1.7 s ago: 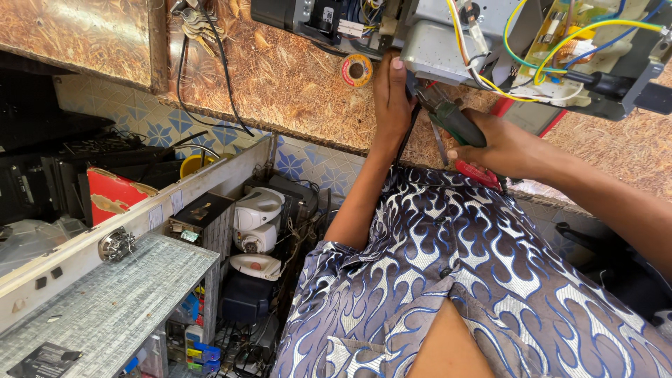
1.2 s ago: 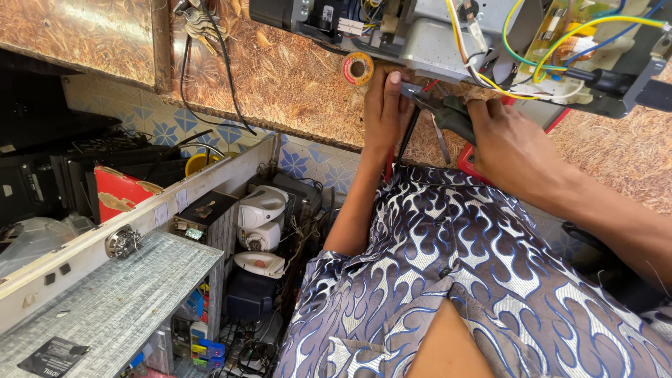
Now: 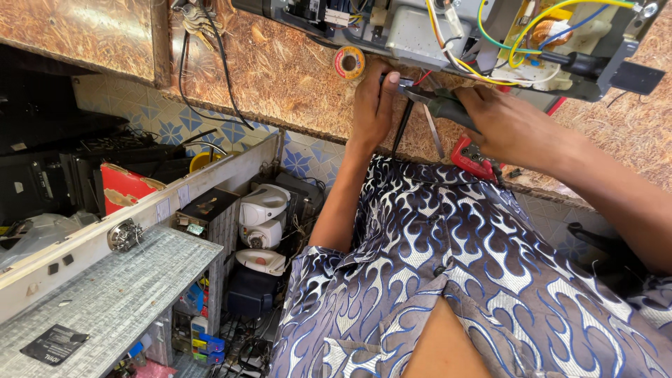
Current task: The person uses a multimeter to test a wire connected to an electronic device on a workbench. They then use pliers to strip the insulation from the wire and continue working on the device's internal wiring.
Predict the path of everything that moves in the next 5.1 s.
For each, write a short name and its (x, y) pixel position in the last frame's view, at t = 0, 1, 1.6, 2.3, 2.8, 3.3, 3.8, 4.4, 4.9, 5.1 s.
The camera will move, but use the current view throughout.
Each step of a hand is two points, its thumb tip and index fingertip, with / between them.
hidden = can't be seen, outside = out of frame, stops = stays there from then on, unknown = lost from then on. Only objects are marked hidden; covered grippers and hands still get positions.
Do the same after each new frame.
green-handled cutting pliers: (452, 109) (445, 118) (460, 126) (435, 128) (436, 129) (457, 112) (432, 123) (409, 113) stops
dark gray plastic fuse holder cover: (403, 85) (401, 88) (398, 82) (393, 75) (395, 76) (400, 76) (397, 74) (397, 76) stops
left hand: (391, 76)/(394, 84) (406, 80)/(398, 81) (401, 83)/(396, 77) (392, 72)/(391, 77) (391, 72)/(390, 78) (389, 67)/(392, 79) stops
right hand: (476, 134)/(465, 112) (461, 155)/(465, 98) (443, 143)/(443, 146) (420, 143)/(417, 137) (424, 134)/(411, 118) (459, 93)/(401, 116) (438, 146)/(450, 109) (403, 100)/(414, 66) (397, 87)/(407, 70) (396, 86)/(408, 77)

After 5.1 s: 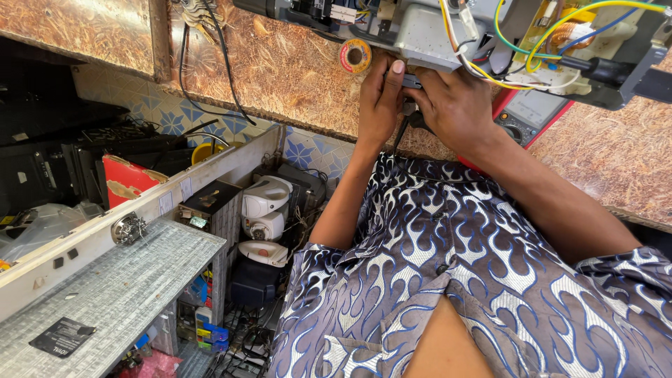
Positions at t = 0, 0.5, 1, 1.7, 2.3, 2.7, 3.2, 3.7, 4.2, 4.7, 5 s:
dark gray plastic fuse holder cover: (410, 81) (406, 82) (401, 86) (405, 87) (406, 88) (405, 87) (402, 79) (400, 78) (403, 75) (403, 77) (390, 80)
dark gray fuse holder body with red wire: (414, 82) (409, 82) (408, 83) (409, 84) (409, 86) (408, 85) (408, 78) (406, 75) (407, 72) (408, 71) (405, 66)
left hand: (398, 64)/(398, 85) (398, 69)/(396, 87) (402, 99)/(403, 75) (401, 96)/(406, 72) (399, 95)/(406, 82) (399, 93)/(405, 83) (398, 88)/(385, 61) (398, 84)/(396, 59) (401, 77)/(400, 51) (398, 76)/(395, 46) (385, 80)/(386, 46)
right hand: (406, 86)/(418, 77) (403, 86)/(424, 92) (408, 92)/(419, 72) (411, 91)/(416, 73) (411, 89)/(418, 78) (410, 88)/(416, 74) (406, 87)/(425, 75) (421, 84)/(418, 78) (424, 83)/(422, 83) (425, 82)/(426, 79) (423, 79)/(425, 69)

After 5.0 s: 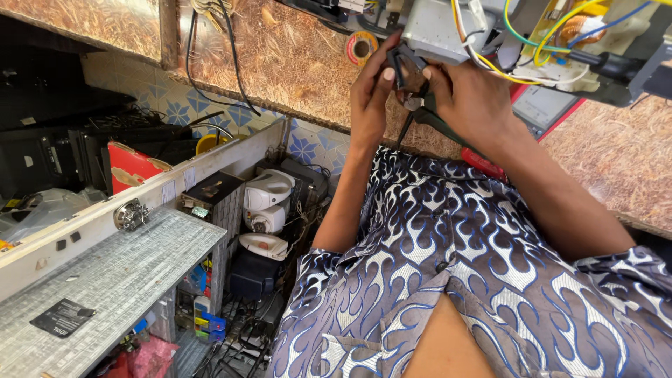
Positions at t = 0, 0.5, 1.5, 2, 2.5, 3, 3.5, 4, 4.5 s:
green-handled cutting pliers: (433, 119) (425, 121) (420, 135) (416, 125) (414, 128) (419, 127) (426, 126) (430, 133) (428, 137)
dark gray plastic fuse holder cover: (397, 71) (365, 99) (334, 91) (361, 91) (356, 83) (367, 81) (388, 82) (399, 88) (396, 90)
left hand: (391, 71)/(394, 37) (358, 106)/(361, 70) (329, 94)/(328, 65) (356, 89)/(366, 65) (348, 84)/(354, 56) (363, 87)/(362, 60) (382, 93)/(381, 72) (391, 97)/(385, 75) (387, 102)/(382, 80)
right hand: (430, 73)/(433, 63) (424, 157)/(445, 106) (429, 164)/(413, 143) (437, 156)/(410, 128) (434, 163)/(431, 145) (429, 158)/(425, 136) (424, 158)/(434, 141) (422, 158)/(421, 147) (416, 157)/(422, 154)

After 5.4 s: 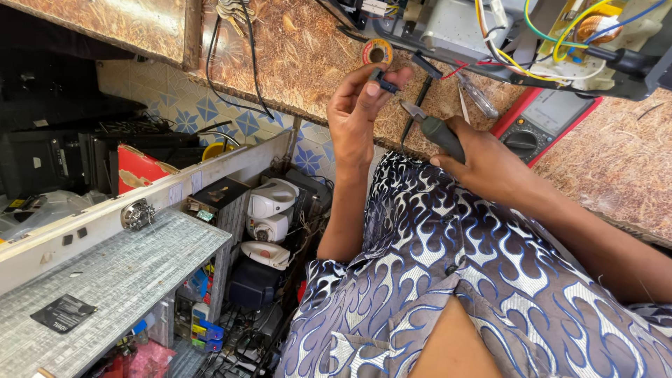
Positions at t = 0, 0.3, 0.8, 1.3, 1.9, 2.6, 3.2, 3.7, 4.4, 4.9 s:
green-handled cutting pliers: (441, 135) (446, 132) (446, 126) (443, 121) (452, 131) (446, 150) (432, 147) (461, 141) (457, 161) (460, 163)
dark gray plastic fuse holder cover: (384, 82) (389, 88) (405, 92) (403, 88) (369, 101) (365, 102) (398, 135) (380, 134) (403, 156) (419, 157)
left hand: (376, 84)/(381, 66) (385, 92)/(389, 73) (410, 102)/(412, 79) (405, 96)/(407, 69) (359, 92)/(366, 79) (358, 88)/(366, 68) (369, 114)/(416, 88) (373, 141)/(391, 124) (394, 154)/(407, 141) (421, 160)/(425, 140)
right hand: (434, 162)/(446, 142) (439, 160)/(439, 147) (440, 157)/(442, 107) (438, 140)/(440, 105) (435, 162)/(440, 106) (427, 175)/(431, 153) (402, 147)/(400, 130) (422, 149)/(430, 132) (474, 184)/(454, 140) (440, 181)/(446, 152)

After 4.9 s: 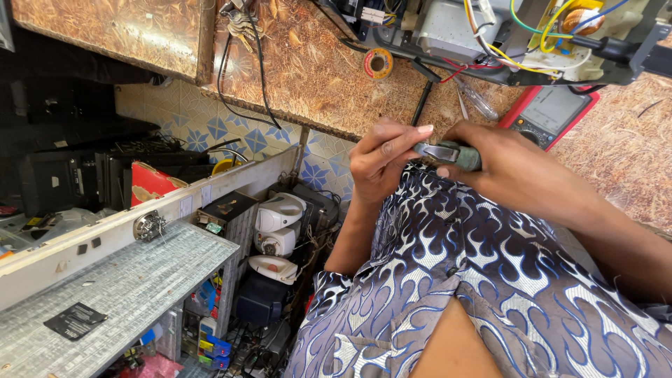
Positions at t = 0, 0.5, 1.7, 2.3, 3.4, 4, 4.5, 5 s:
green-handled cutting pliers: (461, 156) (449, 149) (473, 148) (463, 163) (464, 168) (464, 178) (461, 173) (456, 160)
dark gray plastic fuse holder cover: (419, 148) (416, 128) (388, 133) (388, 129) (405, 126) (414, 137) (421, 136) (415, 132)
left hand: (421, 150)/(424, 131) (413, 137)/(419, 112) (386, 119)/(411, 121) (370, 106)/(408, 116) (391, 127)/(408, 110) (410, 141)/(422, 120) (414, 135)/(422, 119) (413, 123)/(408, 125)
right hand: (442, 174)/(446, 147) (423, 157)/(447, 151) (453, 182)/(450, 164) (465, 188)/(459, 180) (447, 176)/(448, 182) (445, 192)/(450, 203) (428, 195)/(454, 193) (423, 185)/(452, 186)

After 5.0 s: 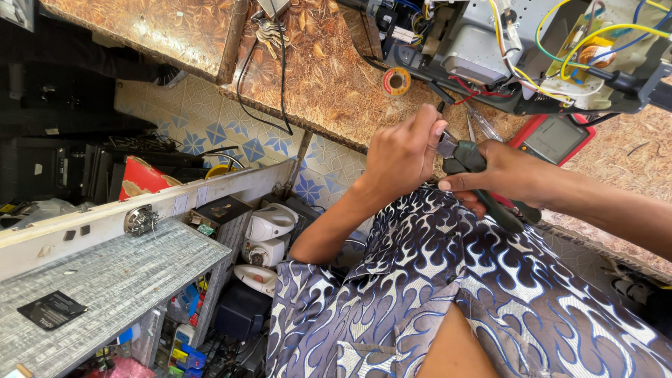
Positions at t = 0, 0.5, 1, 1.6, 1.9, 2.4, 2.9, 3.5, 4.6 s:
green-handled cutting pliers: (472, 168) (462, 168) (473, 163) (473, 162) (477, 165) (471, 153) (454, 135) (453, 132) (471, 176)
dark gray plastic fuse holder cover: (440, 135) (403, 120) (415, 113) (435, 105) (438, 113) (429, 110) (415, 107) (404, 100) (380, 132)
left hand: (440, 125)/(433, 128) (400, 88)/(422, 119) (408, 83)/(434, 108) (427, 92)/(442, 102) (428, 101)/(438, 103) (420, 95)/(428, 97) (405, 91)/(415, 90) (402, 79)/(427, 100) (352, 106)/(386, 129)
right hand: (439, 190)/(466, 193) (433, 194)/(465, 203) (449, 168)/(451, 212) (453, 161)/(453, 180) (446, 162)/(460, 184) (433, 159)/(458, 181) (426, 150)/(454, 163) (431, 148)/(449, 148) (465, 212)/(455, 191)

